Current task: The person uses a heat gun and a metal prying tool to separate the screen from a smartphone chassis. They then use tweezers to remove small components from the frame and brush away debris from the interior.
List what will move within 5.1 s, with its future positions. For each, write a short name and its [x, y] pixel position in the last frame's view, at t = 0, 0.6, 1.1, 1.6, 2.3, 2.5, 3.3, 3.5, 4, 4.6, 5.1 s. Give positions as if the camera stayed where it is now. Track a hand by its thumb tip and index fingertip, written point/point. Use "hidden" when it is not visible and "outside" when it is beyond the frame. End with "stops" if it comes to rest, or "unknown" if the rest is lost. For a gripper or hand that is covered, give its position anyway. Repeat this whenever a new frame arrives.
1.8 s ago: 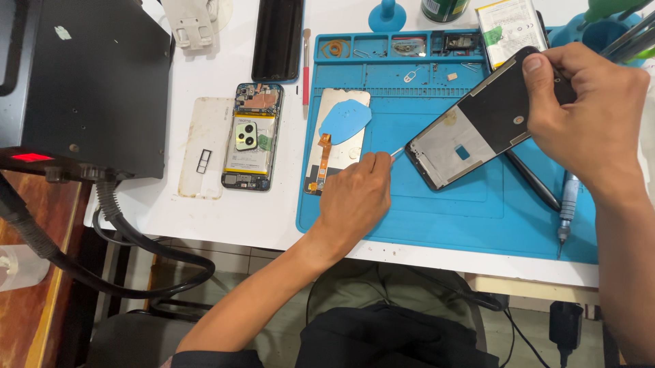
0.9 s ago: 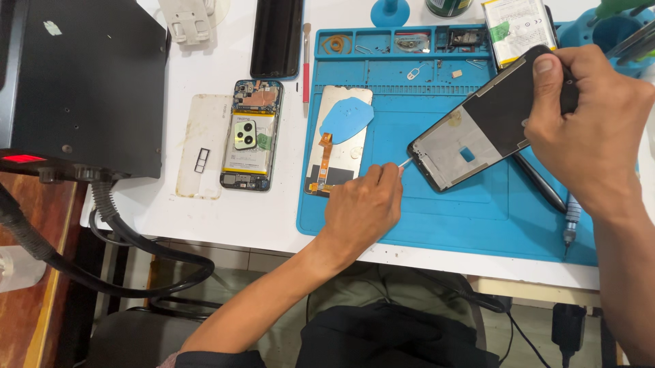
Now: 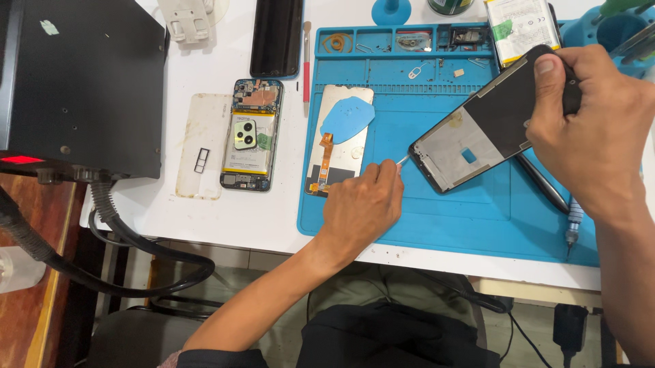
curved metal tweezers: [400, 163] [405, 168] [399, 161] [397, 158] [406, 170] [405, 168] [404, 169] [407, 170] [409, 172] [416, 181] [425, 196]
left hand: [399, 172]/[383, 187] [401, 175]/[385, 190] [396, 167]/[381, 189] [395, 164]/[381, 186] [404, 176]/[386, 194] [405, 175]/[387, 193] [404, 176]/[387, 195] [405, 179]/[389, 195] [407, 181]/[392, 194] [412, 190]/[393, 207] [417, 205]/[401, 212]
right hand: [545, 62]/[551, 73] [546, 67]/[550, 73] [544, 64]/[549, 73] [545, 63]/[552, 73] [549, 81]/[553, 80] [551, 78]/[554, 78] [559, 92]/[562, 88] [559, 89]/[562, 87] [558, 84]/[564, 84] [559, 92]/[562, 88] [558, 92]/[562, 89]

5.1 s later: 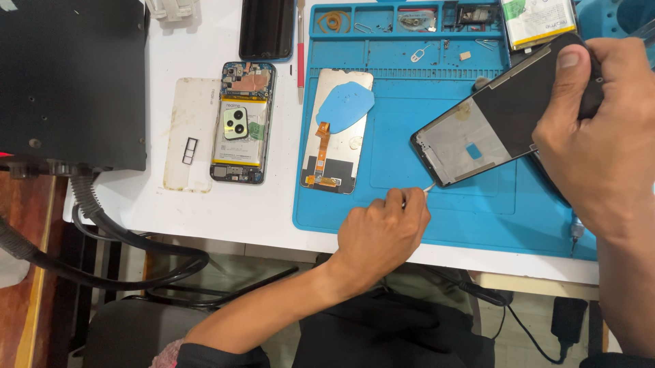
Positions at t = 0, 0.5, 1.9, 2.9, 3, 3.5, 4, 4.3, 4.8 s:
left hand: [417, 200]/[401, 207] [423, 201]/[401, 213] [416, 196]/[401, 207] [422, 201]/[404, 217] [427, 204]/[407, 220] [426, 204]/[407, 218] [420, 201]/[402, 213] [425, 206]/[407, 215] [395, 213]/[402, 196]

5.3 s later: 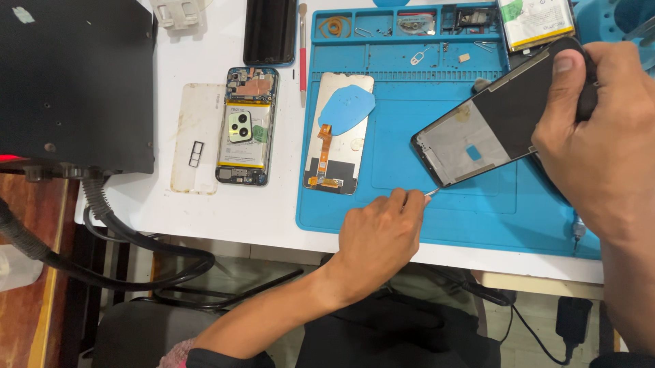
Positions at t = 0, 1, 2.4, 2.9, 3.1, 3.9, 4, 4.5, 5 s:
curved metal tweezers: [431, 194] [431, 194] [425, 191] [435, 194] [429, 190] [405, 149] [407, 154] [404, 147] [409, 140]
left hand: [421, 203]/[405, 215] [426, 203]/[408, 217] [422, 201]/[405, 212] [431, 202]/[415, 216] [422, 197]/[405, 213] [405, 153]/[387, 169] [404, 163]/[387, 179] [403, 155]/[386, 167] [408, 147]/[390, 159]
right hand: [571, 83]/[578, 79] [570, 74]/[576, 74] [569, 85]/[575, 84] [566, 82]/[574, 79] [568, 83]/[574, 85] [571, 72]/[580, 76] [569, 67]/[578, 75] stops

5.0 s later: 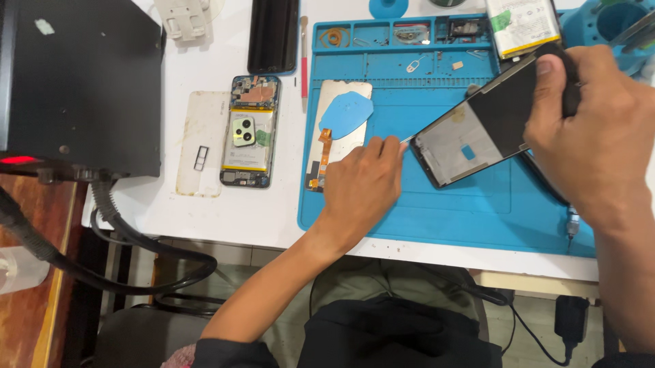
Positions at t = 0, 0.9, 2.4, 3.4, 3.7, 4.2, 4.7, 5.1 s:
curved metal tweezers: [405, 141] [424, 128] [440, 117] [445, 116] [445, 119] [437, 125] [413, 145] [404, 153]
left hand: [404, 147]/[387, 159] [422, 139]/[405, 150] [434, 129]/[419, 136] [413, 133]/[425, 115] [414, 134]/[425, 116] [410, 144]/[418, 123] [390, 163]/[396, 145] [399, 161]/[384, 169]
right hand: [551, 67]/[563, 77] [551, 61]/[559, 70] [550, 59]/[559, 72] [547, 58]/[558, 69] [546, 53]/[557, 69] [547, 54]/[558, 68] [547, 56]/[558, 68] [549, 58]/[552, 69]

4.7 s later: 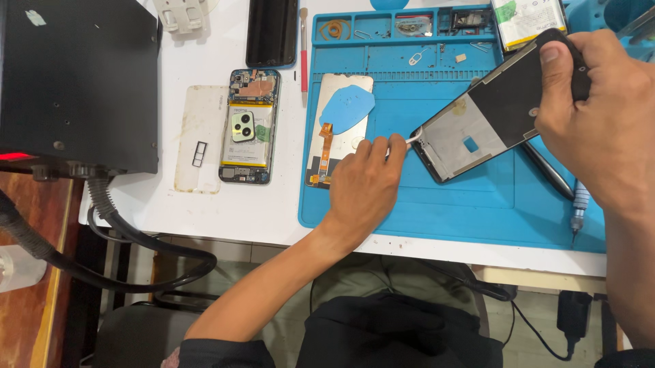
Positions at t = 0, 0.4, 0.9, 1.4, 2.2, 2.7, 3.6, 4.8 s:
black and silver phone frame: [496, 106] [494, 106] [500, 106] [510, 109] [513, 109] [504, 106] stops
curved metal tweezers: [411, 140] [402, 148] [494, 83] [527, 52] [527, 52] [504, 67] [416, 139] [429, 121]
left hand: [388, 158]/[394, 140] [397, 156]/[383, 164] [494, 102]/[467, 107] [492, 85]/[502, 58] [484, 83]/[497, 58] [472, 85]/[472, 75] [405, 151]/[395, 148] [427, 133]/[406, 143]
right hand: [547, 47]/[558, 59] [549, 49]/[552, 60] [554, 46]/[556, 58] [561, 51]/[561, 60] [555, 51]/[562, 56] [551, 59]/[553, 59] [557, 50]/[560, 56] [553, 52]/[563, 62]

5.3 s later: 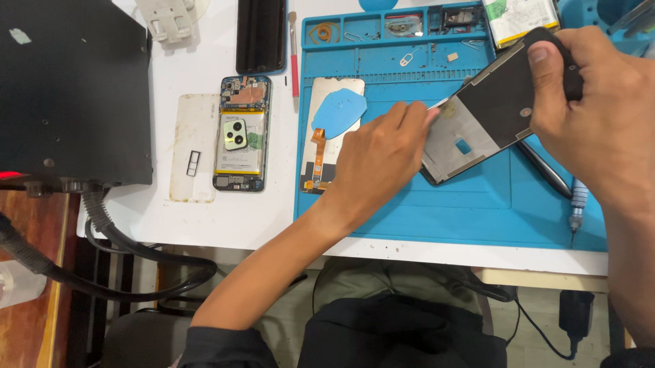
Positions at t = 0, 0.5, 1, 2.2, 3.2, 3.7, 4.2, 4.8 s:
black and silver phone frame: [488, 106] [489, 105] [486, 109] [489, 105] [489, 106] [491, 105] [504, 107] [493, 105]
curved metal tweezers: [436, 106] [409, 128] [441, 105] [477, 70] [414, 127] [459, 92] [521, 43] [410, 131]
left hand: [433, 117]/[412, 130] [407, 140]/[387, 151] [433, 118]/[414, 130] [451, 84]/[440, 90] [409, 137]/[388, 152] [392, 139]/[389, 148] [504, 55]/[489, 57] [405, 141]/[385, 155]

